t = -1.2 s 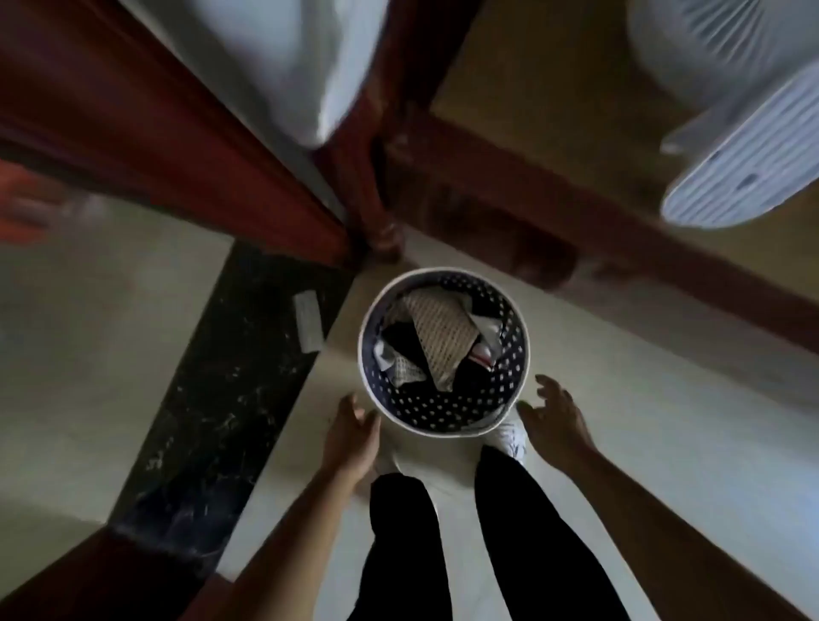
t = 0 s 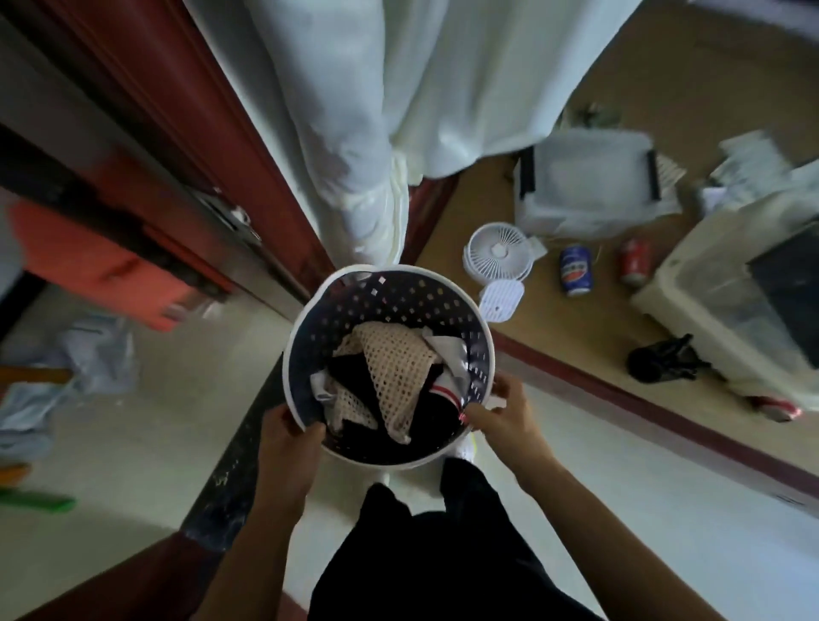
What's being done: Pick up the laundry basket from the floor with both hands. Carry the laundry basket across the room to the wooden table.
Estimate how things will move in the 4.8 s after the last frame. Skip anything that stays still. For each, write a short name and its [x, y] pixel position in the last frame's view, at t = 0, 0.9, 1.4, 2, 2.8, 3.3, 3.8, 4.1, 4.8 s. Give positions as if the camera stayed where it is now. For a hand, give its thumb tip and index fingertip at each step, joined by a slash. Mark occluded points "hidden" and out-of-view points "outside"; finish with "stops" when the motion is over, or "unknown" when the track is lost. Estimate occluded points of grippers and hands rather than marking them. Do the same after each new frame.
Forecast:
perforated laundry basket with clothes: [389, 366] outside outside hidden hidden hidden hidden hidden outside
left hand: [324, 434]/[319, 439] outside outside outside unknown
right hand: [457, 407]/[480, 379] outside outside unknown

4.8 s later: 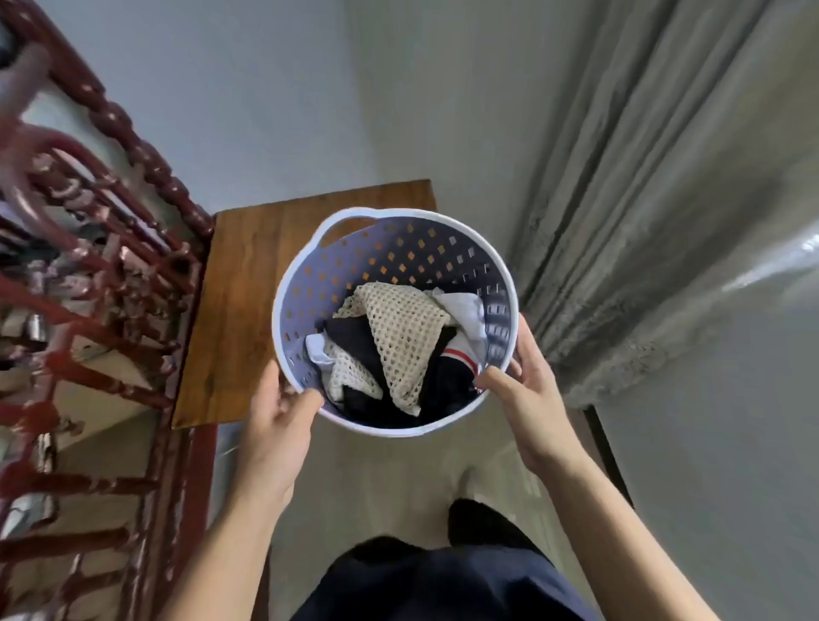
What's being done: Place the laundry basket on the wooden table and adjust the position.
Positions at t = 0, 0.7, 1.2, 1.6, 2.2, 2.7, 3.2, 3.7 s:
perforated laundry basket with clothes: [395, 321] [282, 245] [291, 231] [275, 219] [246, 203] [234, 183] [223, 180] [209, 172]
left hand: [321, 395]/[324, 353] [240, 304]/[243, 279] [234, 263]/[227, 251] [251, 265]/[212, 268] [204, 246]/[183, 238] [178, 208]/[171, 204] [211, 227]/[189, 226] [190, 207]/[186, 210]
right hand: [475, 380]/[482, 303] [331, 270]/[336, 232] [320, 259]/[348, 249] [306, 249]/[328, 217] [292, 183]/[316, 167] [283, 177]/[298, 169] [253, 194]/[284, 186] [247, 193]/[260, 198]

